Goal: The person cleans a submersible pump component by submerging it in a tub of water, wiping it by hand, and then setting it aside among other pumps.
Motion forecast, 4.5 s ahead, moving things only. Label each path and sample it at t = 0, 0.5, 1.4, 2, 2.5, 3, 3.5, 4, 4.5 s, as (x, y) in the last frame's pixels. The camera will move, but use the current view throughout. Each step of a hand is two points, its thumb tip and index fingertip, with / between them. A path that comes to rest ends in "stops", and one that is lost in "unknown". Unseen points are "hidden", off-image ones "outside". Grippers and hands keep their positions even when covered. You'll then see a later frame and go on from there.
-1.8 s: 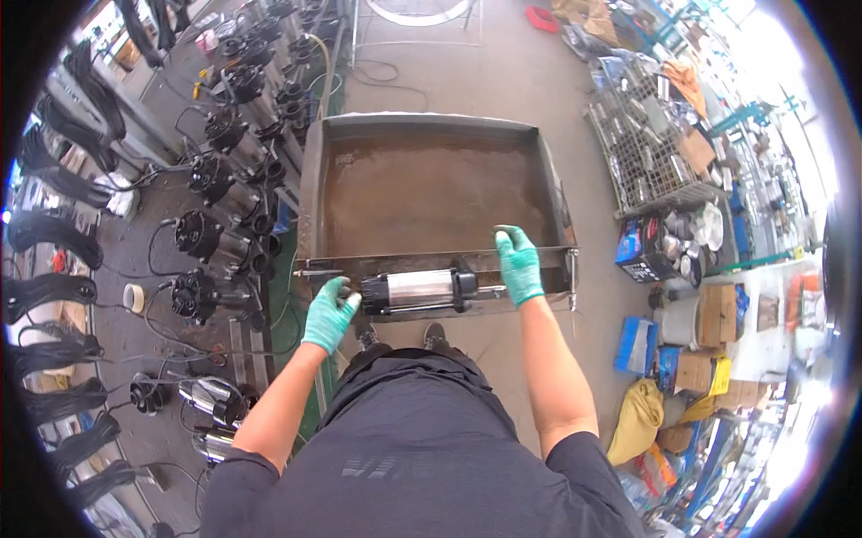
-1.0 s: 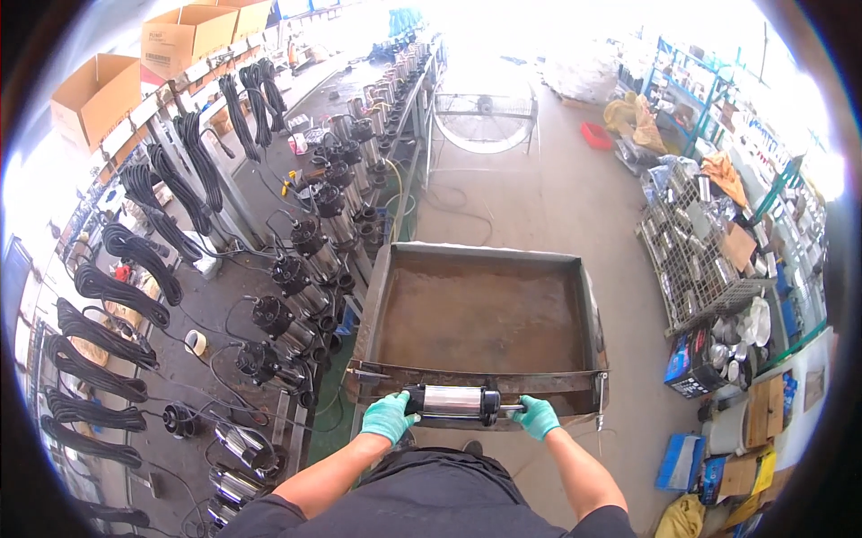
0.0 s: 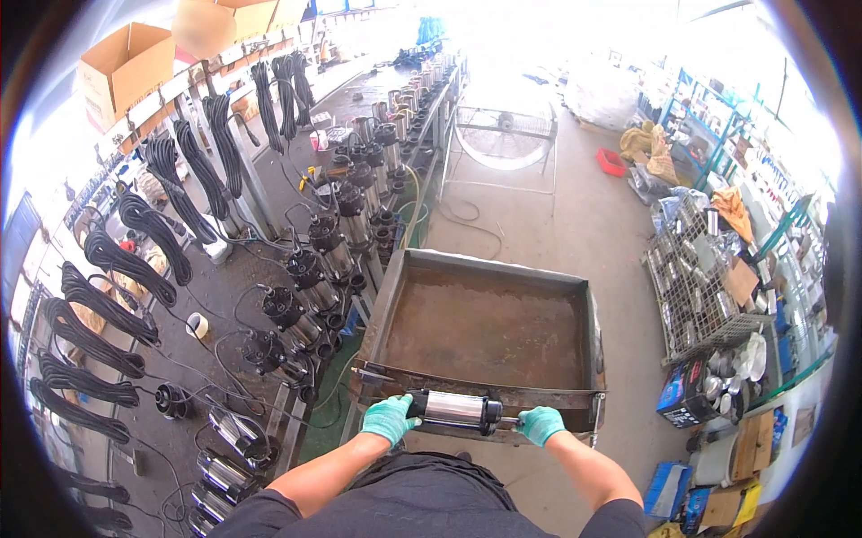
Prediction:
steel and black submersible pump: (454, 409) (453, 409) (450, 407) (450, 407) (452, 408) (484, 415) (533, 412) (531, 410) (452, 405)
metal T-handle valve fitting: (516, 420) (514, 419) (513, 418) (593, 415) hidden hidden hidden hidden hidden
left hand: (421, 422)/(409, 396) (420, 420)/(407, 398) (355, 401)/(339, 385) (338, 407)/(328, 389) (342, 409)/(337, 389) (384, 417)/(373, 414) (492, 413)/(478, 409) (478, 407)/(469, 408) (371, 378)/(372, 390)
right hand: (515, 429)/(523, 424) (517, 418)/(513, 416) (516, 413)/(513, 407) (603, 419)/(603, 419) (486, 412)/(497, 395) (538, 408)/(531, 397) (543, 412)/(555, 405) (544, 414)/(552, 406) (496, 403)/(506, 400)

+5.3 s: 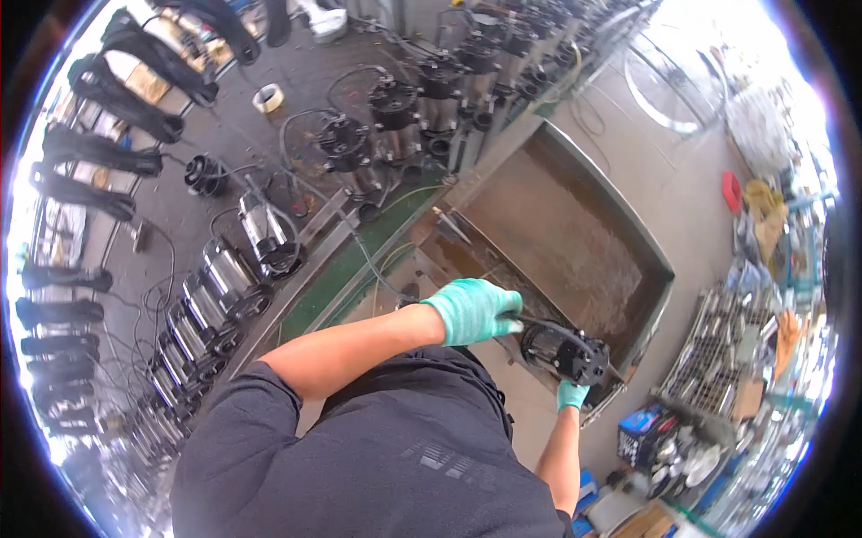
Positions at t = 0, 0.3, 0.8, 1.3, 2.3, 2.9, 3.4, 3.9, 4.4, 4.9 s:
steel and black submersible pump: (560, 352) (556, 335) (436, 288) (309, 197) stops
steel and black submersible pump: (352, 156) (352, 156) (352, 156) (352, 156) (365, 170) (508, 306) (510, 306) (511, 308) (494, 292) (489, 287)
left hand: (517, 326)/(510, 312) (369, 219)/(374, 211) (256, 113)/(269, 83) (209, 97)/(234, 62) (427, 165)/(414, 177) (474, 226)/(471, 238) (449, 288)/(436, 285) (458, 312)/(447, 307) (466, 280)/(457, 252) (465, 287)/(458, 256)
right hand: (574, 355)/(580, 341) (573, 370)/(577, 351) (512, 326)/(509, 302) (327, 198)/(336, 207) (451, 289)/(449, 279) (553, 349)/(558, 337) (554, 327)/(562, 324) (554, 325)/(568, 324) (581, 403)/(582, 412) (582, 408)/(580, 409)

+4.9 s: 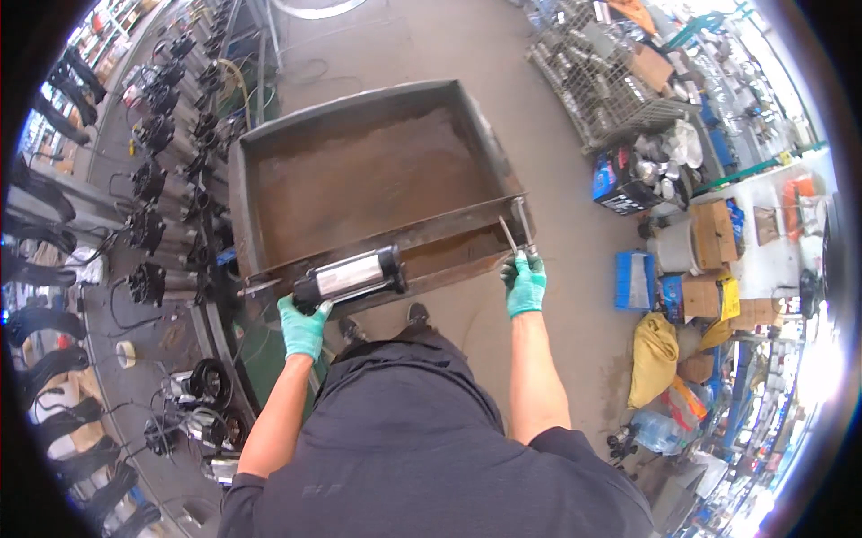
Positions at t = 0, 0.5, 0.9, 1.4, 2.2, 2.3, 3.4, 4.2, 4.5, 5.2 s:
metal T-handle valve fitting: (510, 238) (431, 263) stops
right hand: (520, 251)/(521, 254) (440, 264)/(438, 260) (437, 254)/(436, 256) (427, 252)/(427, 256) (428, 250)/(430, 268) (423, 240)/(437, 270) (430, 265)/(428, 258) (430, 254)/(437, 261) (431, 250)/(442, 272) (513, 222)/(536, 213)

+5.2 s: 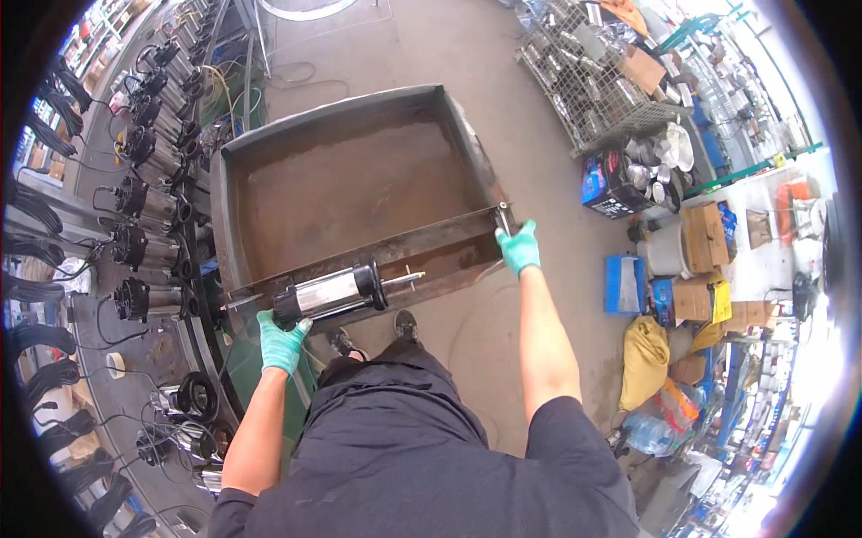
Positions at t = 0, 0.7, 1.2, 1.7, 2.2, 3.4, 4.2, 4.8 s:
steel and black submersible pump: (329, 295) (333, 293) (333, 295) (333, 291) (337, 292) (351, 286) stops
metal T-handle valve fitting: (241, 303) (241, 303) (241, 303) (241, 303) (241, 303) (261, 313) (275, 312) (268, 312)
metal air chuck with hose: (506, 223) (449, 305) (444, 305) (462, 303) (521, 252) (519, 244) stops
left hand: (308, 322)/(282, 308) (309, 314)/(283, 304) (308, 315)/(281, 309) (309, 313)/(285, 305) (311, 313)/(281, 307) (258, 307)/(260, 308) (280, 312)/(281, 298) (276, 312)/(280, 297)
right hand: (501, 231)/(525, 221) (439, 263)/(431, 267) (435, 264)/(427, 269) (449, 265)/(442, 257) (506, 214)/(515, 213) (377, 244)/(384, 244) stops

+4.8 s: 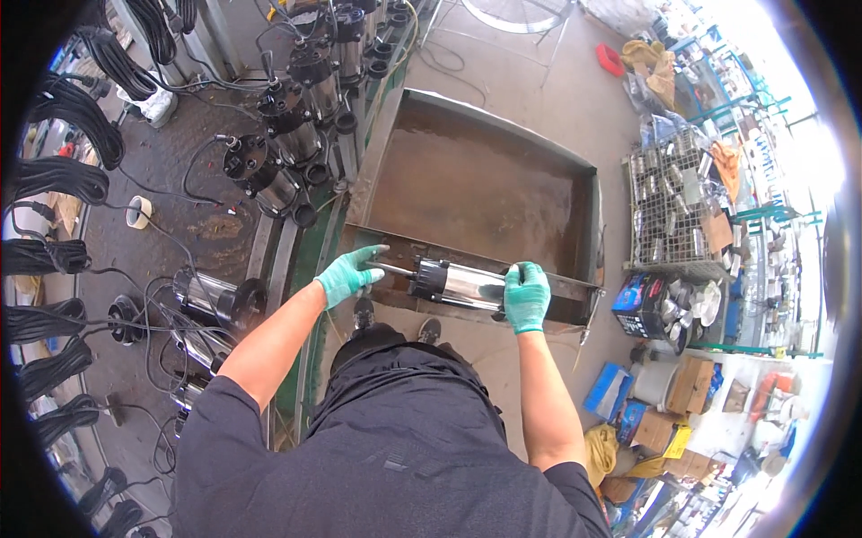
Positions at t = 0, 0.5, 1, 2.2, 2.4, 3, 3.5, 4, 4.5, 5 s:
metal air chuck with hose: (591, 317) (591, 317) (591, 317) (591, 317) (591, 317) (591, 317) (591, 317) (582, 308) (485, 303) (345, 302)
left hand: (384, 270)/(389, 257) (377, 269)/(371, 263) (370, 273)/(363, 260) (373, 275)/(359, 264) (373, 275)/(358, 263) (372, 272)/(363, 252) (368, 268)/(356, 262) (340, 286)/(333, 269) (463, 291)/(462, 265) (326, 240)/(336, 257)
right hand: (516, 267)/(518, 268) (513, 266)/(514, 270) (509, 266)/(511, 268) (505, 268)/(508, 268) (505, 266)/(507, 267) (502, 266)/(505, 266) (500, 269)/(504, 271) (567, 315)/(570, 316) (443, 323)/(448, 310) (492, 278)/(496, 267)

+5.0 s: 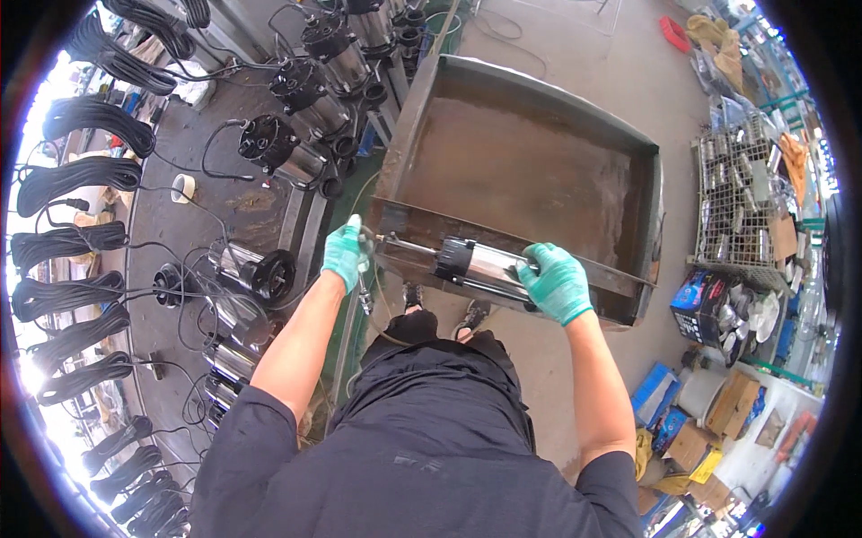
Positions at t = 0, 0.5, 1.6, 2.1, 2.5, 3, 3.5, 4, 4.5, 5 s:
steel and black submersible pump: (490, 270) (494, 272) (504, 274) (504, 274) (504, 274) (499, 272) (554, 220) (539, 194) (518, 192) (521, 190)
metal air chuck with hose: (364, 278) (369, 251) (398, 275) (638, 330) (638, 310) (627, 320) stops
left hand: (356, 214)/(365, 231) (381, 217)/(383, 235) (359, 211)/(377, 219) (367, 243)/(366, 230) (344, 268)/(328, 240) (356, 270)/(355, 247) (326, 254)/(327, 231) (453, 198)/(433, 203) (445, 189)/(429, 202) (439, 188)/(424, 200)
right hand: (524, 263)/(531, 252) (532, 262)/(535, 257) (471, 312)/(477, 279) (619, 347)/(622, 347) (625, 316)/(637, 310) (555, 274)/(552, 271) (625, 244)/(620, 242) (577, 198)/(581, 189) (554, 200)/(560, 186) (619, 246)/(622, 244)

